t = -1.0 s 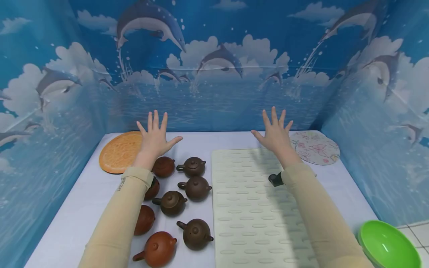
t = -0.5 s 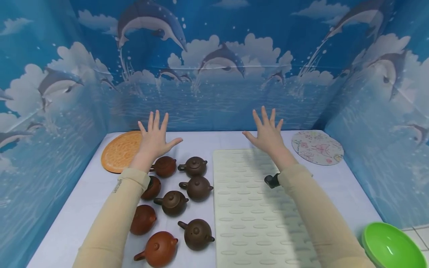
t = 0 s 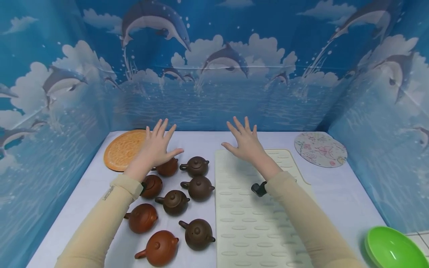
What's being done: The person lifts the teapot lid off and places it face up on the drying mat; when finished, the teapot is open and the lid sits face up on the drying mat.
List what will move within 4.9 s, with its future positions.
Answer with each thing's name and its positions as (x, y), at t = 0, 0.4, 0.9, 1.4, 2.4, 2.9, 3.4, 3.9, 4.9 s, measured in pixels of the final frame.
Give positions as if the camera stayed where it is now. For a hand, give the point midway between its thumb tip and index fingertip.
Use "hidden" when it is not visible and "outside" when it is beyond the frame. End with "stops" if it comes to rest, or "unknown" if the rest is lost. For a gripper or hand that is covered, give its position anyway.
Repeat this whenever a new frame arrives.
small dark brown teapot lid: (197, 162) (197, 162) (197, 162) (196, 162) (224, 149) (235, 155) (235, 165) stops
left hand: (186, 137) (189, 153) (193, 162) (194, 164) (194, 165) (194, 165) (194, 164) (194, 164) (194, 179)
right hand: (232, 133) (211, 147) (202, 160) (201, 161) (233, 147) (246, 153) (243, 160) (245, 160) (216, 168)

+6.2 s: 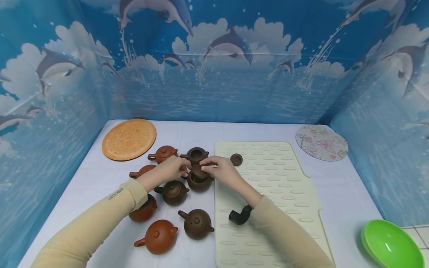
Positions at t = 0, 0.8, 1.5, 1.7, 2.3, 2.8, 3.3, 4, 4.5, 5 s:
dark brown teapot lid: (200, 170) (233, 167) (241, 173) stops
left hand: (195, 173) (195, 173) (195, 172) (195, 173) (195, 173) (196, 172) (194, 199) (194, 214) stops
right hand: (207, 166) (242, 164) (249, 167) (250, 169) (251, 168) (255, 167) (234, 180) (198, 220) (198, 222) (202, 217)

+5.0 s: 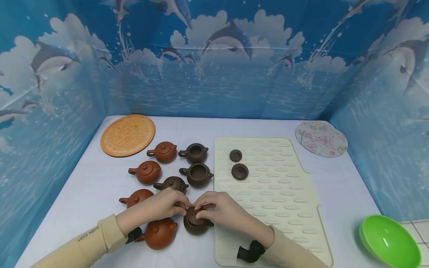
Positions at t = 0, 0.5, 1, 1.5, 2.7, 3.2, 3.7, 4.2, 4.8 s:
dark brown teapot lid: (196, 216) (219, 194) (242, 187) (244, 195) (247, 196) stops
left hand: (195, 211) (195, 211) (195, 211) (196, 211) (195, 208) (171, 179) (169, 181) (171, 183) (170, 185)
right hand: (201, 214) (227, 189) (249, 179) (250, 189) (256, 185) (218, 174) (179, 181) (175, 184) (177, 180)

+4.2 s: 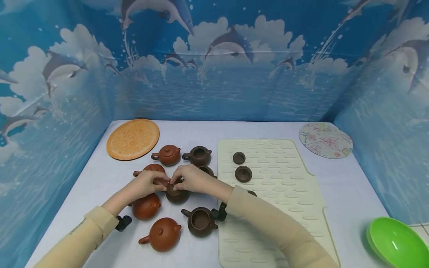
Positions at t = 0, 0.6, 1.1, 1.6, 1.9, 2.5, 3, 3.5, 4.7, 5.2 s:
dark brown teapot lid: (175, 188) (174, 185) (204, 159) (247, 148) (261, 153) (259, 157) stops
left hand: (175, 186) (174, 187) (176, 186) (175, 186) (175, 186) (176, 186) (173, 184) (171, 218) (161, 233) (161, 233)
right hand: (179, 186) (181, 182) (213, 156) (257, 143) (272, 147) (268, 151) (271, 148) (229, 176) (166, 234) (166, 232)

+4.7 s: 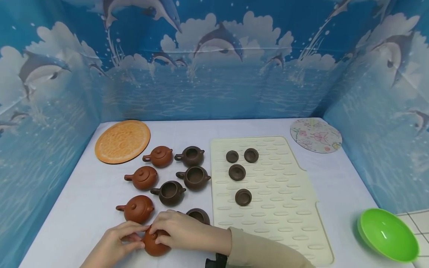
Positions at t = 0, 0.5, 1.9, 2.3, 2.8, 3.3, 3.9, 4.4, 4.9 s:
red clay teapot lid: (156, 237) (155, 235) (258, 165) (260, 172) stops
left hand: (155, 237) (154, 237) (155, 238) (155, 238) (155, 237) (152, 234) (134, 202) stops
right hand: (159, 238) (159, 236) (267, 159) (269, 165) (268, 167) (268, 162) (202, 170) (145, 200) (140, 206)

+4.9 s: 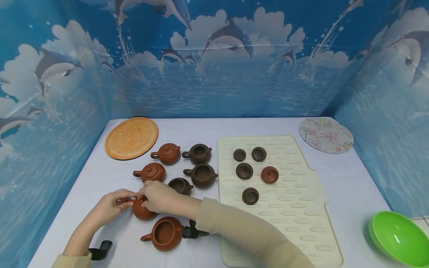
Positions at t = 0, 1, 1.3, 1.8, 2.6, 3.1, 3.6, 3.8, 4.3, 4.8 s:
red clay teapot lid: (143, 203) (165, 198) (217, 184) (269, 183) (279, 193) stops
left hand: (143, 201) (144, 201) (143, 201) (144, 200) (144, 201) (144, 201) (144, 201) (142, 198) (143, 171) (151, 170)
right hand: (147, 202) (174, 193) (226, 181) (277, 177) (283, 185) (284, 187) (290, 184) (288, 179) (234, 158) (169, 168)

